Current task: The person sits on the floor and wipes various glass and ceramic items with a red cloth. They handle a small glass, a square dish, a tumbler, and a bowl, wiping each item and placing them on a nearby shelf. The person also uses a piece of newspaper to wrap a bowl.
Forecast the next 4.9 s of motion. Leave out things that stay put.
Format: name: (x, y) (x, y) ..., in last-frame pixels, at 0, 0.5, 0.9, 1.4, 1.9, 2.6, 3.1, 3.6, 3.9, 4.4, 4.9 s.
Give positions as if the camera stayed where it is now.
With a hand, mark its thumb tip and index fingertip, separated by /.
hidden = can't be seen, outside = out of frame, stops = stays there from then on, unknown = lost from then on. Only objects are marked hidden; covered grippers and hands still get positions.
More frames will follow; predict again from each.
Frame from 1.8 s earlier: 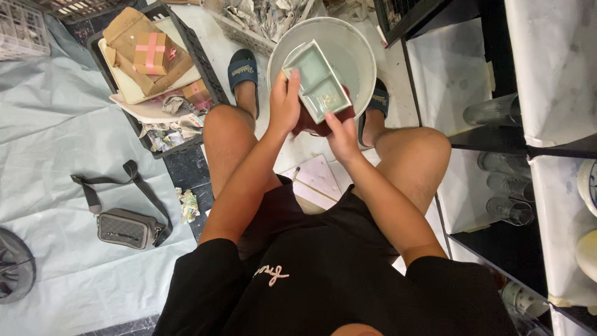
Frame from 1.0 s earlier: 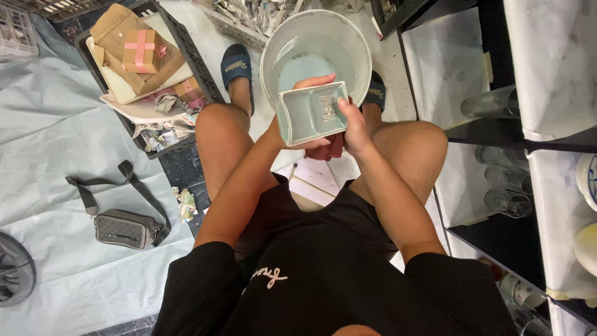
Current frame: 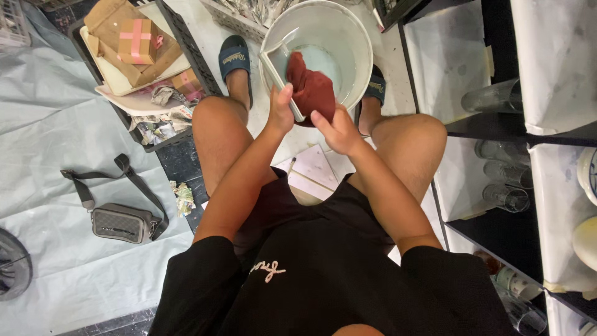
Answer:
green rectangular divided dish: (282, 73) (305, 87) (339, 113) (420, 138) (486, 208) (490, 194) (494, 189) stops
dark red cloth: (312, 91) (337, 92) (384, 94) (424, 162) (434, 234) (452, 200) (458, 196) (451, 181) (453, 119) (472, 100) (405, 67)
tall ribbed clear glass tumbler: (492, 98) hidden hidden hidden hidden hidden hidden hidden hidden hidden (409, 22)
left hand: (288, 85)/(299, 60) (300, 92)/(318, 87) (330, 105)/(347, 106) (399, 151)/(424, 138) (482, 219)/(489, 198) (464, 224)/(471, 216) (457, 220)/(463, 216) (455, 191)/(466, 186) (395, 105)/(402, 100) (394, 116)/(402, 105) (373, 75)/(357, 12)
right hand: (315, 114)/(307, 105) (338, 95)/(336, 90) (353, 127)/(374, 97) (423, 201)/(420, 188) (480, 237)/(455, 212) (480, 203)/(470, 191) (475, 211)/(470, 190) (455, 188)/(453, 181) (485, 115)/(488, 107) (504, 89)/(511, 86) (426, 61)/(413, 46)

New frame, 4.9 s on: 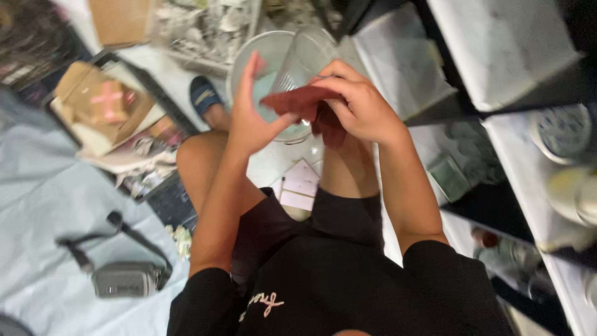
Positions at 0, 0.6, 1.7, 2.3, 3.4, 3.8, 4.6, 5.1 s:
dark red cloth: (312, 107) (355, 66) (266, 123) (280, 153) (320, 162) (343, 145) (295, 116) (292, 154)
tall ribbed clear glass tumbler: (303, 65) (254, 87) (260, 131) (261, 143) (291, 154) (297, 134) (281, 117) (268, 117)
left hand: (290, 116)/(254, 65) (255, 110)/(236, 83) (264, 154)/(252, 114) (251, 146)/(243, 123) (271, 145)/(274, 136) (287, 135)/(278, 113) (269, 125)/(282, 92) (266, 124)/(268, 83)
right hand: (330, 97)/(312, 87) (376, 51)/(365, 43) (280, 170)/(275, 124) (290, 174)/(266, 139) (300, 135)/(289, 129) (327, 126)/(322, 101) (290, 147)/(290, 114) (287, 156)/(270, 130)

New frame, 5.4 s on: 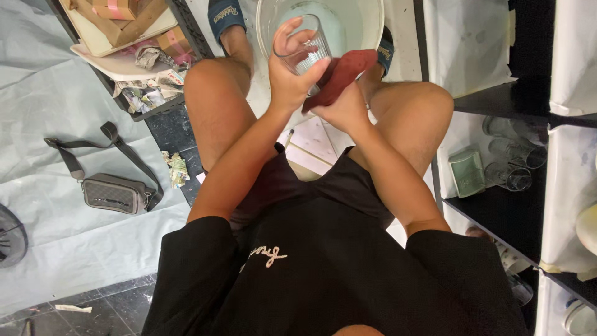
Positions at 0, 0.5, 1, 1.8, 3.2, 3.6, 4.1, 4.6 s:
dark red cloth: (340, 77) (323, 114) (332, 119) (335, 92) (321, 110) (325, 125) (399, 62) (313, 96)
tall ribbed clear glass tumbler: (303, 51) (308, 71) (333, 64) (346, 31) (300, 67) (276, 71) (304, 51) (304, 65)
left hand: (324, 64)/(298, 22) (306, 84)/(317, 32) (311, 48)/(259, 9) outside (314, 102)/(321, 53) (260, 90)/(306, 43) (315, 81)/(294, 29) (325, 79)/(306, 45)
right hand: (310, 106)/(320, 74) (311, 132)/(306, 91) (329, 117)/(312, 97) (331, 99)/(318, 79) (293, 137)/(297, 111) (319, 132)/(308, 118) (389, 73)/(405, 41) (316, 104)/(308, 64)

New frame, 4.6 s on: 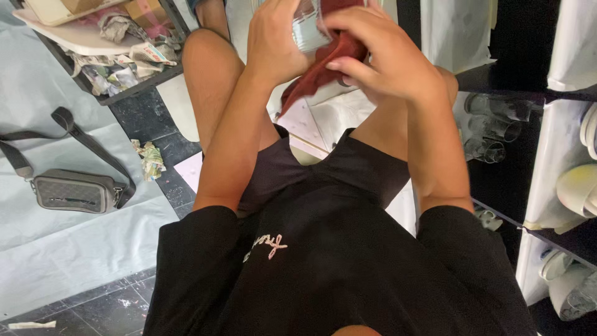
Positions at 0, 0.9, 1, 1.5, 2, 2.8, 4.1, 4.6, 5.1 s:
dark red cloth: (328, 58) (387, 91) (403, 145) (371, 193) (413, 127) (419, 100) (297, 62) (342, 106) (336, 102)
tall ribbed clear glass tumbler: (311, 26) (311, 60) (319, 74) (432, 178) (445, 117) (451, 80) (491, 118) stops
left hand: (334, 42)/(313, 3) (324, 99)/(327, 38) (317, 122)/(335, 52) (419, 206)/(447, 160) (387, 152)/(404, 125) (376, 156)/(386, 146) (323, 89)/(318, 104) (337, 120)/(346, 79) (335, 124)/(328, 116)
right hand: (330, 66)/(323, 21) (409, 106)/(417, 91) (416, 143)/(414, 126) (377, 196)/(399, 158) (429, 116)/(448, 115) (430, 86)/(467, 95) (305, 116)/(316, 81) (371, 110)/(347, 76) (343, 95)/(350, 91)

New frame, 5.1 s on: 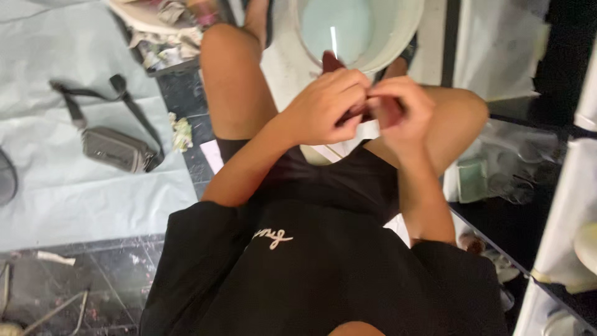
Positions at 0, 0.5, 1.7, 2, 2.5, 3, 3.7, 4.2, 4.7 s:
dark red cloth: (359, 98) (371, 78) (385, 62) (389, 49) (336, 60) outside (276, 57) (268, 57) (254, 80)
left hand: (354, 120)/(348, 109) (325, 74)/(318, 72) (343, 61)/(335, 55) (350, 63)/(342, 82) (326, 91)/(328, 55) (237, 14)/outside (241, 58)/(232, 24) (255, 87)/(255, 74) (226, 72)/(223, 64)
right hand: (367, 94)/(374, 90) (447, 54)/(439, 60) (447, 40)/(436, 39) (446, 34)/(431, 34) (359, 63)/(354, 31) outside (314, 27)/outside (293, 81)/(286, 68) (278, 68)/(276, 59)

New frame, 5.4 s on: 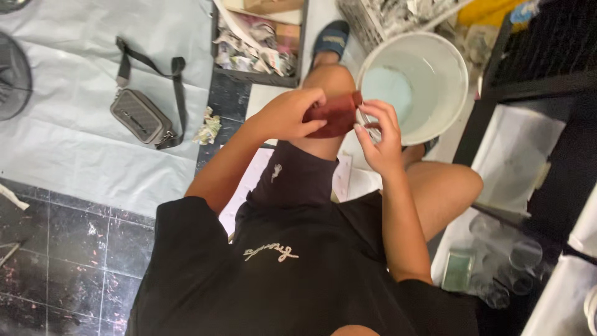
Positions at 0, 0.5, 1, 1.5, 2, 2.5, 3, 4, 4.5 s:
dark red cloth: (333, 114) (303, 32) (292, 42) stops
crumpled piece of newspaper: hidden hidden hidden hidden hidden hidden (416, 42) (455, 156) (435, 136)
left hand: (320, 122)/(317, 103) (291, 39)/(282, 22) (403, 112)/(410, 113) (456, 254)/(466, 260) (476, 218)/(487, 219) (427, 53)/(436, 46) (413, 49)/(410, 45) (440, 132)/(447, 127) (434, 124)/(439, 119)
right hand: (357, 126)/(361, 107) (362, 143)/(366, 125) (426, 190)/(443, 176) (526, 292)/(580, 310) (487, 237)/(516, 232) (457, 104)/(482, 75) (446, 95)/(459, 69) (468, 146)/(459, 142) (435, 153)/(434, 147)

